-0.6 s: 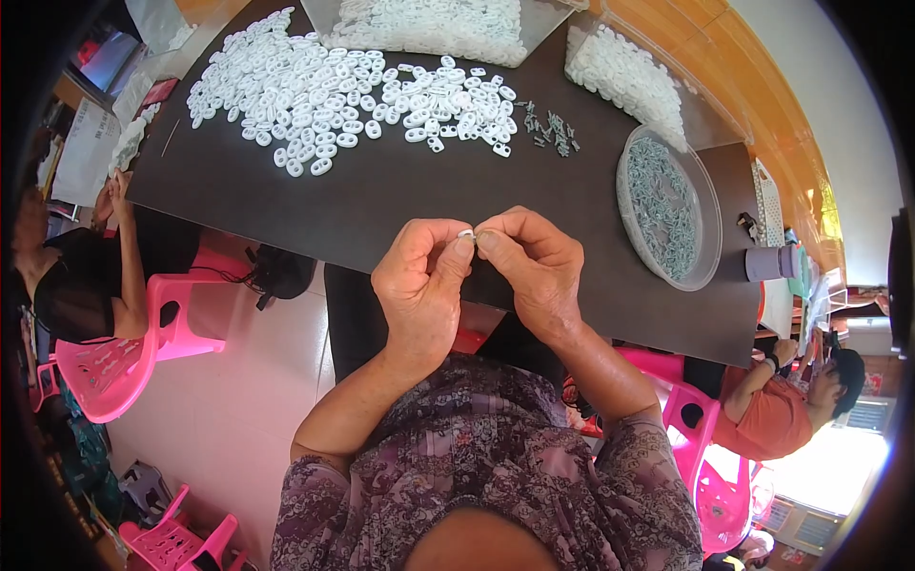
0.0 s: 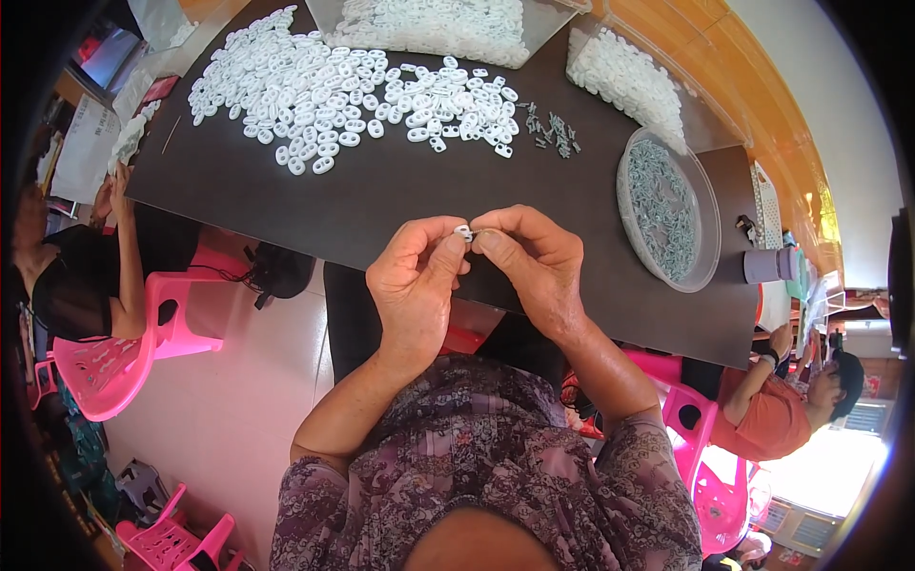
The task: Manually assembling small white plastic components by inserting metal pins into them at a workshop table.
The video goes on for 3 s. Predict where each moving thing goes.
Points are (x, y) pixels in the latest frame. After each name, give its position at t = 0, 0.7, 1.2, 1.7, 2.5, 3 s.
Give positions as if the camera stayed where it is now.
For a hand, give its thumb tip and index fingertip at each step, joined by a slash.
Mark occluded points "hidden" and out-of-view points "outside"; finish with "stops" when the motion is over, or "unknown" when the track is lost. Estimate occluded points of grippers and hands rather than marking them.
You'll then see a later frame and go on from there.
white oval plastic piece: (462, 231) (460, 224) (456, 215) (458, 214) (459, 212) (467, 219)
small metal pin: (473, 234) (471, 225) (470, 214) (472, 213) (472, 212) (482, 220)
white oval plastic piece: hidden hidden (492, 145) (491, 144) (481, 208) (494, 222)
left hand: (459, 235)/(463, 226) (457, 227)/(463, 220) (457, 217)/(460, 210) (457, 218)/(460, 211) (456, 211)/(464, 207) (462, 219)/(470, 213)
right hand: (487, 235)/(479, 231) (494, 215)/(491, 211) (518, 150)/(505, 135) (500, 145)/(503, 142) (494, 213)/(498, 207) (496, 230)/(495, 211)

